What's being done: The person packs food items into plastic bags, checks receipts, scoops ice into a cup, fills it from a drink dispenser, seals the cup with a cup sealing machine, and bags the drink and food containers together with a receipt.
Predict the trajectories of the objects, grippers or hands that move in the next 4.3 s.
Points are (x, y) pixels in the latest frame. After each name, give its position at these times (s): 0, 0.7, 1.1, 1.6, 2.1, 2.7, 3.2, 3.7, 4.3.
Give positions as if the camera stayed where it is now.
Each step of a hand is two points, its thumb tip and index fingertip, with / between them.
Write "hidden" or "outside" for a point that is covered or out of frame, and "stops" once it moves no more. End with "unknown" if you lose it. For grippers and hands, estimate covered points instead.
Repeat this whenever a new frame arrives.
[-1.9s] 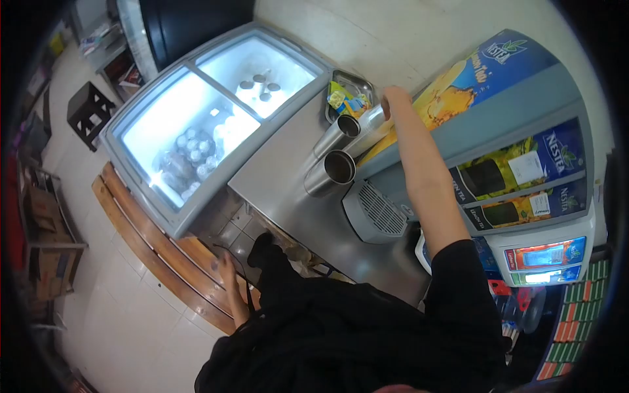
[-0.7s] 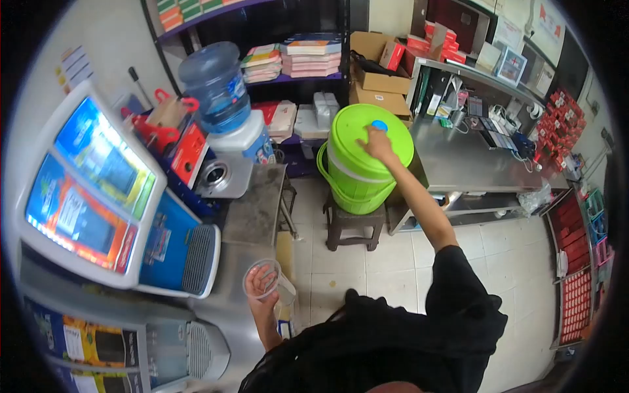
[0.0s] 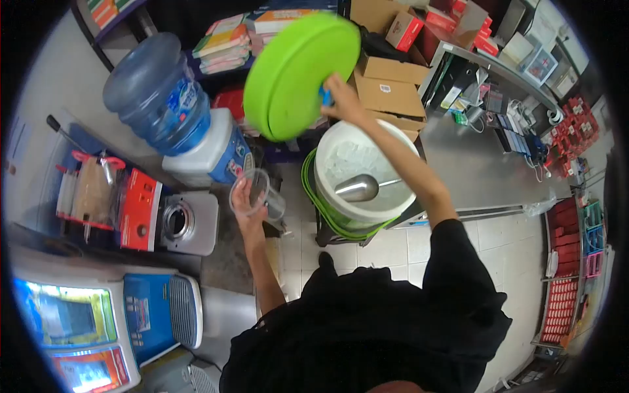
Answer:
clear plastic cup: (255, 195) (291, 149) (302, 165) (311, 159) (310, 160) (321, 152) (373, 141) (368, 148) (352, 147)
green lid with blue knob: (303, 76) (319, 112) stops
metal ice scoop: (358, 188) (357, 192) (374, 180) (353, 206) (348, 197) (364, 158) (405, 127) (389, 151) (378, 169)
left hand: (268, 207)/(242, 181) (304, 163)/(285, 138) (323, 165)/(287, 160) (330, 160)/(297, 154) (327, 160)/(294, 155) (340, 161)/(309, 141) (386, 152)/(368, 125) (372, 163)/(359, 132) (368, 156)/(339, 131)
right hand: (324, 108)/(327, 88) (369, 180)/(376, 170) (388, 175)/(393, 174) (361, 203)/(371, 207) (359, 195)/(362, 202) (382, 158)/(382, 163) (426, 115)/(437, 121) (412, 147)/(411, 153) (381, 150)/(386, 137)

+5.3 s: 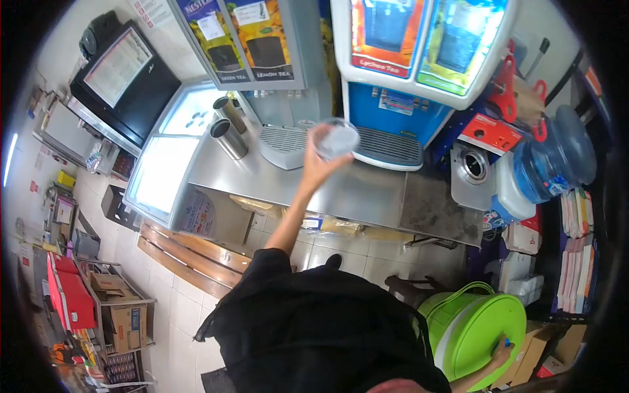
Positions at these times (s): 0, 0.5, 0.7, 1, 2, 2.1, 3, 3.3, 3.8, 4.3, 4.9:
clear plastic cup: (335, 140) (288, 101) (290, 99) (291, 99) (293, 100) (292, 99) (288, 99) (289, 99) (286, 95) (284, 97) (275, 101)
green lid with blue knob: (488, 341) (484, 343) (483, 343) (483, 344) (483, 342) (482, 341) (496, 329) stops
left hand: (354, 158)/(329, 126) (303, 102)/(279, 93) (308, 99)/(281, 87) (308, 99)/(284, 89) (307, 100)/(287, 90) (307, 99)/(285, 89) (304, 103)/(281, 93) (303, 104)/(282, 95) (303, 97)/(278, 84) (298, 98)/(278, 87) (290, 106)/(270, 94)

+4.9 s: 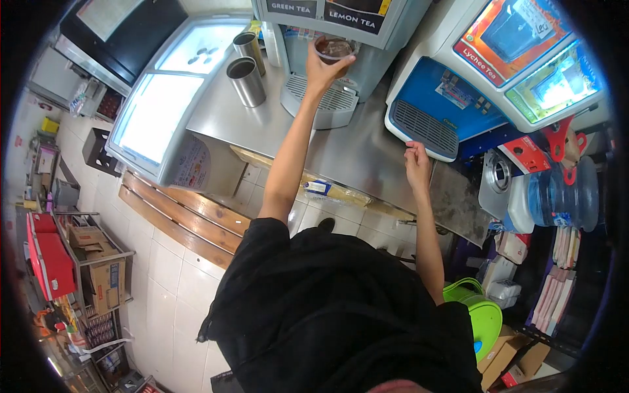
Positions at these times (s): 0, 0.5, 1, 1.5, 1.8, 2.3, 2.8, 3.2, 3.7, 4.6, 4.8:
clear plastic cup: (334, 49) (333, 58) (339, 56) (345, 48) (344, 64) (427, 140) (511, 191) (519, 175) (508, 179) (521, 220) (521, 220)
roll of sealing film: (571, 147) (571, 147) (571, 147) (571, 147) (571, 147) (571, 147) (571, 147) (571, 147) (557, 139) (558, 126) (560, 136)
left hand: (354, 61)/(327, 40) (353, 70)/(324, 46) (357, 68)/(328, 45) (362, 59)/(337, 37) (363, 78)/(338, 51) (434, 167)/(426, 120) (504, 210)/(513, 170) (572, 168)/(576, 143) (568, 140)/(564, 113) (563, 140)/(561, 121) (554, 144)/(572, 140)
right hand: (408, 152)/(407, 145) (406, 161)/(406, 153) (406, 164)/(406, 157) (406, 168)/(406, 160) (405, 166)/(407, 158) (423, 164)/(456, 127) (510, 202)/(535, 183) (515, 178)/(534, 176) (501, 180)/(521, 183) (485, 247)/(486, 249) (487, 228)/(486, 230)

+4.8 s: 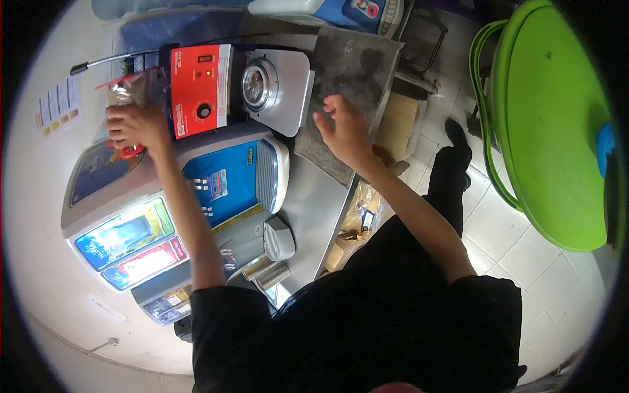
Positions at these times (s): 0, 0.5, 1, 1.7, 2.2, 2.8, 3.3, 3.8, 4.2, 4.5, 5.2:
silver cup sealer tray: (276, 90) (258, 81) (241, 77) (252, 83) stops
sealer lever with black grip: (80, 69) (80, 69) (78, 67) (74, 62) (201, 8) (179, 17) (70, 67) hidden hidden hidden (111, 13)
left hand: (145, 101)/(113, 111) (158, 93)/(115, 111) (146, 139)/(133, 150) (168, 148)/(168, 150) (208, 148)/(203, 153) (183, 142)/(188, 146) (195, 135)/(200, 134) unknown
right hand: (317, 116)/(330, 102) (266, 98)/(278, 98) (242, 93)/(254, 95) (52, 78)/(60, 76) (175, 11)/(189, 12) (162, 15)/(175, 21) (54, 74)/(67, 69) unknown

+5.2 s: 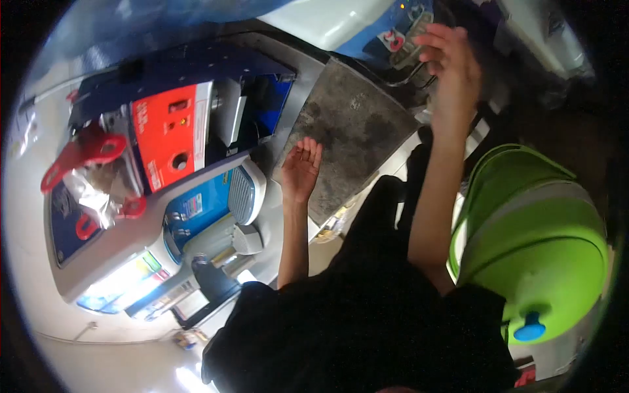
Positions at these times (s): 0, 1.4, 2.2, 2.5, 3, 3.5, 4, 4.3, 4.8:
clear plastic cup: hidden (231, 130) (224, 135) (242, 124) (238, 124) (222, 140) (238, 132) (214, 147) (206, 188)
silver cup sealer tray: (229, 115) (252, 141) (254, 154) stops
left hand: (291, 149)/(297, 146) (279, 189)/(282, 177) (252, 150)/(265, 132) (244, 146)/(259, 127) (238, 156)/(257, 134) (259, 176)/(270, 166) (240, 160)/(254, 140) (230, 161)/(238, 139) (230, 193)/(241, 174)
right hand: (460, 32)/(428, 27) (373, 112)/(358, 107) (223, 150)/(205, 119) (227, 163)/(195, 124) (234, 153)/(211, 139) (235, 166)/(217, 140) (219, 155)/(203, 120) (223, 167)/(202, 131) (217, 198)/(193, 168)

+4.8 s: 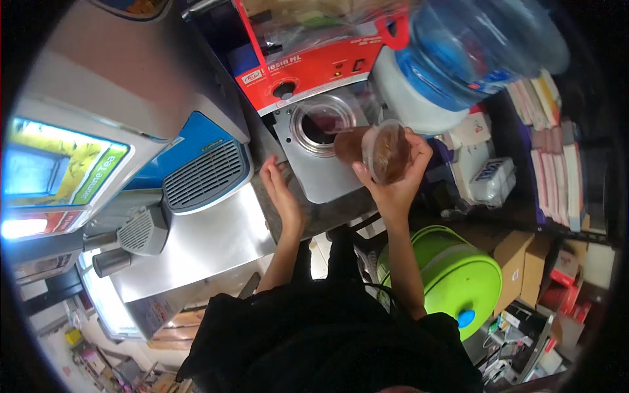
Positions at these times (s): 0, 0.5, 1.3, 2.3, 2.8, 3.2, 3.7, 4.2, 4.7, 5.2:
clear plastic cup: (378, 151) (453, 344) outside outside outside outside outside stops
left hand: (269, 164)/(277, 155) (421, 368)/(455, 323) outside outside outside outside outside outside outside outside
right hand: (359, 164)/(410, 136) (417, 378)/(479, 348) outside outside outside outside outside outside stops

